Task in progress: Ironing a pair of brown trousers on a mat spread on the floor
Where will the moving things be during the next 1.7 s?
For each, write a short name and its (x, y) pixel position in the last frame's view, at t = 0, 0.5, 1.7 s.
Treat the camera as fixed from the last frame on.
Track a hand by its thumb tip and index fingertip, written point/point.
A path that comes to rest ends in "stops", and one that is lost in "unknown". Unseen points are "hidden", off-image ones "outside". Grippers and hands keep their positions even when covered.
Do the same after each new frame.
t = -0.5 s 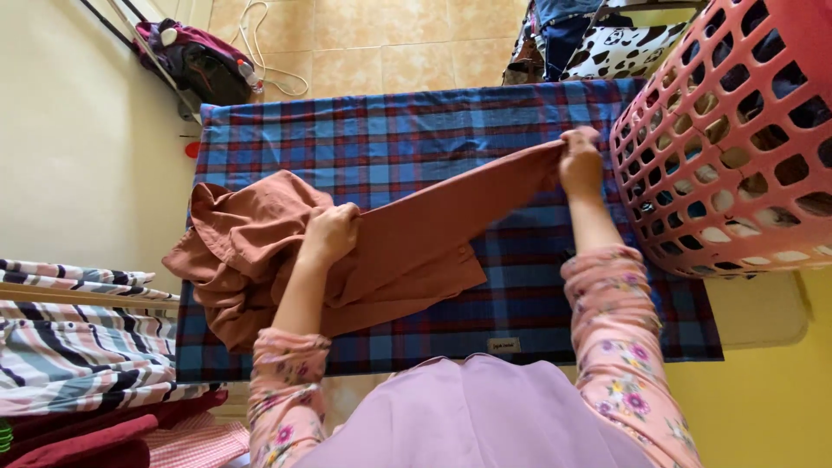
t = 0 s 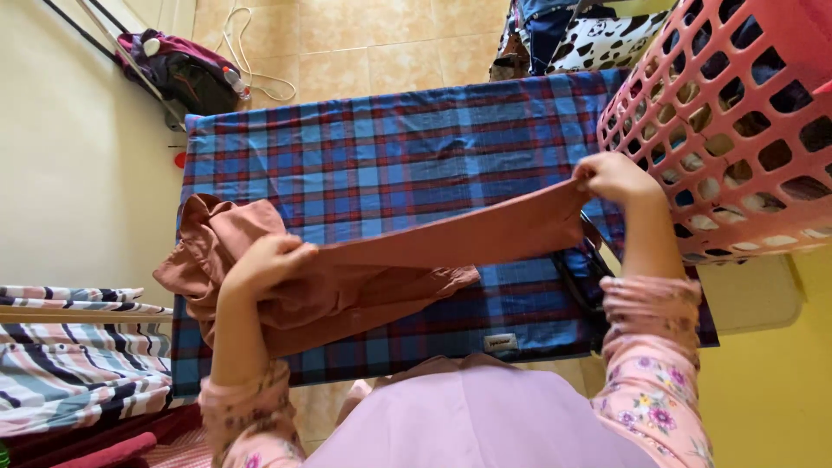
brown garment: (318, 266) (315, 247) (316, 253)
left hand: (313, 251)/(304, 257) (385, 266)/(377, 243) (325, 254)/(327, 247)
right hand: (589, 189)/(577, 183) (548, 165)/(558, 147) (523, 154)/(526, 157)

